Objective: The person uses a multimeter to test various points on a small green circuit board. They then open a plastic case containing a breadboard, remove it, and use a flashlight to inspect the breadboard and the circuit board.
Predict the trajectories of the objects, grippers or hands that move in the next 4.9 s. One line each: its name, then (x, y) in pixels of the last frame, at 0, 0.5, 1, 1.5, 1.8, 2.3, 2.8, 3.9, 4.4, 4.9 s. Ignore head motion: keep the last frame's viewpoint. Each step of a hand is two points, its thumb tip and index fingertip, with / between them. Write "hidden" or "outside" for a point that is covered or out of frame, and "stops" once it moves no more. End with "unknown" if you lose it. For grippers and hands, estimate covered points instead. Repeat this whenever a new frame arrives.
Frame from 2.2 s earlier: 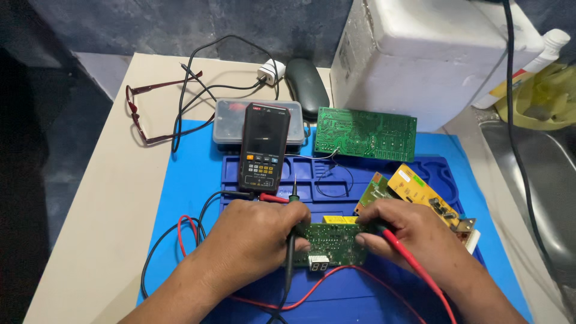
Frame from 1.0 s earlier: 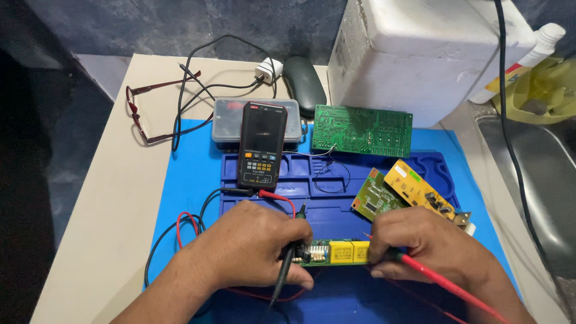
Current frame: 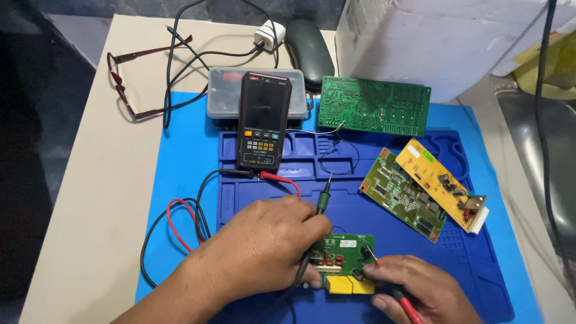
small green circuit board with yellow blocks and digit display: (336, 261) (340, 260) (340, 254) (340, 255) (340, 255) (341, 255) (341, 250) (353, 218) (350, 213) (339, 232)
red multimeter probe: (401, 301) (398, 308) (398, 308) (397, 308) (397, 308) (398, 307) (398, 304) (414, 223) (412, 217) (411, 236)
black multimeter probe: (311, 236) (319, 244) (315, 280) (316, 288) (317, 289) (316, 290) (322, 297) (335, 158) (333, 149) (297, 191)
left hand: (317, 287)/(315, 238) (331, 282)/(315, 250) (326, 285)/(351, 287) (334, 290)/(349, 289) (337, 290)/(352, 290) (338, 289)/(345, 290) (345, 290)/(328, 285) (362, 170)/(329, 189) (354, 161)/(326, 176) (332, 194)/(337, 197)
right hand: (375, 298)/(367, 270) (371, 299)/(366, 286) (368, 301)/(367, 285) (370, 300)/(366, 286) (369, 301)/(364, 284) (368, 299)/(367, 287) (369, 293)/(366, 282) (372, 209)/(376, 206) (373, 203)/(375, 201) (376, 225)/(374, 212)

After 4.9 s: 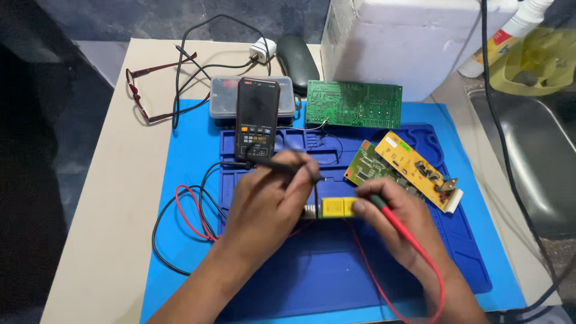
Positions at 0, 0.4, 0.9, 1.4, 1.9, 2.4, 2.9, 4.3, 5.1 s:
small green circuit board with yellow blocks and digit display: (322, 209) (322, 235) (323, 232) (323, 232) (323, 231) (323, 231) (322, 231) (326, 234) (329, 236)
red multimeter probe: (389, 214) (387, 275) (386, 274) (386, 274) (387, 277) (387, 276) (387, 277) (399, 265) (403, 267)
black multimeter probe: (282, 167) (291, 278) (314, 268) stops
left hand: (309, 168)/(315, 173) (319, 272)/(319, 255) (344, 265)/(336, 248) (341, 265)/(336, 249) (342, 268)/(334, 257) (342, 263)/(334, 254) (343, 263)/(334, 254) (345, 266)/(337, 252) (342, 262)/(335, 249)
right hand: (358, 206)/(357, 196) (356, 269)/(359, 254) (358, 267)/(359, 254) (357, 269)/(360, 253) (360, 268)/(360, 258) (360, 268)/(362, 258) (360, 267)/(362, 258) (374, 259)/(369, 248) (380, 262)/(375, 254)

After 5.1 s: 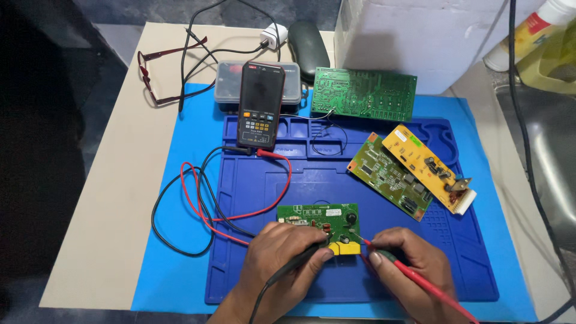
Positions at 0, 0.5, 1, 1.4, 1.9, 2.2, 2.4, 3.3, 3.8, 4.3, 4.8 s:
red multimeter probe: (399, 265) (397, 261) (402, 245) (390, 251) (385, 249) (388, 247) (388, 247) (390, 242) (389, 245) (389, 247) (398, 242)
black multimeter probe: (300, 258) (291, 253) (299, 270) stops
left hand: (330, 252)/(325, 239) (313, 240)/(312, 227) (328, 257)/(324, 249) stops
right hand: (375, 257)/(371, 249) (371, 255)/(375, 242) (379, 243)/(380, 231) (364, 246)/(364, 245) (357, 244)/(358, 243) (362, 241)/(363, 242) (363, 240)/(365, 243) (365, 238)/(365, 228) (362, 239)/(364, 231) (361, 242)/(366, 230) (373, 234)/(379, 223)

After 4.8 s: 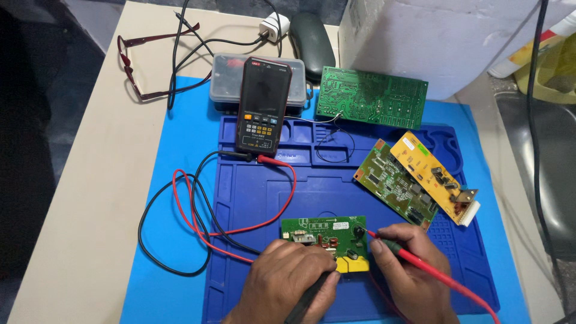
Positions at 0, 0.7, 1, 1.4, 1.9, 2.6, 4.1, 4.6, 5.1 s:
small green circuit board with yellow blocks and digit display: (324, 238) (323, 238) (324, 238) (324, 239) (328, 245) (331, 246) (335, 234) (328, 228) (330, 227)
red multimeter probe: (401, 253) (409, 236) (409, 233) (409, 232) (407, 242) (389, 258) (385, 254) (379, 272) (380, 273)
black multimeter probe: (310, 293) (310, 291) (309, 291) (307, 292) (304, 288) (299, 299) (315, 242) (318, 252) (315, 246)
left hand: (334, 274)/(331, 270) (334, 274)/(331, 269) (334, 273)/(331, 269) (334, 270)/(331, 269) (335, 273)/(332, 270) (330, 271)/(336, 262) (331, 266)/(332, 228) (335, 261)/(332, 239) (320, 265)/(335, 231)
right hand: (376, 245)/(382, 233) (387, 230)/(384, 228) (384, 227)/(383, 227) (379, 225)/(380, 229) (379, 234)/(379, 218) (367, 245)/(365, 221) (364, 251)/(362, 222) (351, 268)/(349, 247) (349, 261)/(358, 260)

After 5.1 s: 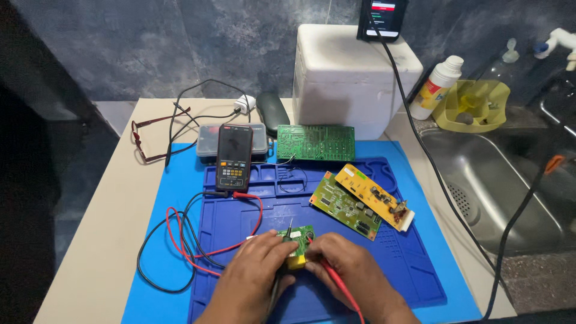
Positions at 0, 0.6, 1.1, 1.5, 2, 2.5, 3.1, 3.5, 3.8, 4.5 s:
small green circuit board with yellow blocks and digit display: (290, 241) (293, 204) (292, 220) (292, 222) (295, 222) (293, 219) (294, 220) (295, 218) stops
red multimeter probe: (329, 270) (326, 180) (329, 194) (330, 196) (330, 203) (330, 197) (338, 201) (340, 211) (331, 211) (327, 223)
black multimeter probe: (282, 261) (268, 195) (271, 207) (270, 206) (273, 208) (274, 203) stops
left hand: (290, 279)/(295, 245) (287, 199)/(289, 187) (292, 208)/(292, 205) (288, 206)/(289, 199) (289, 206)/(289, 200) (287, 205)/(290, 194) (280, 202)/(287, 196) (277, 202)/(287, 193) stops
right hand: (305, 264)/(310, 262) (304, 182)/(300, 185) (310, 199)/(307, 204) (315, 203)/(310, 205) (323, 218)/(311, 205) (321, 206)/(310, 199) (330, 211)/(320, 205) (339, 218)/(321, 209) (343, 218)/(320, 209) (328, 218)/(329, 221)

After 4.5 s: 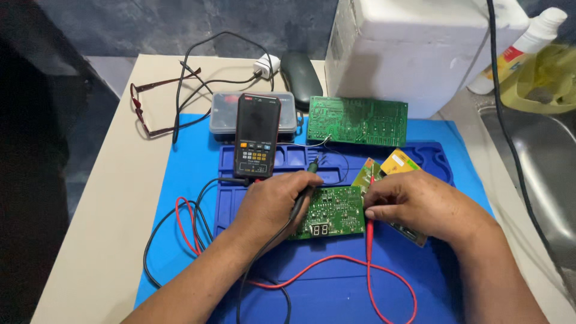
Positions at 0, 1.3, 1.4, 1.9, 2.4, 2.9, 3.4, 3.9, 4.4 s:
left hand: (307, 193)/(321, 183) (311, 196)/(322, 186) (311, 194)/(322, 186) (318, 196)/(324, 185) (316, 196)/(326, 183) (313, 200)/(327, 187) (309, 206)/(327, 185) (311, 205)/(327, 187) (313, 202)/(327, 188)
right hand: (368, 216)/(369, 220) (361, 210)/(352, 191) (359, 211)/(353, 197) (355, 206)/(355, 200) (360, 199)/(364, 204) (362, 197)/(367, 200) (359, 203)/(360, 201) (360, 197)/(364, 203) outside

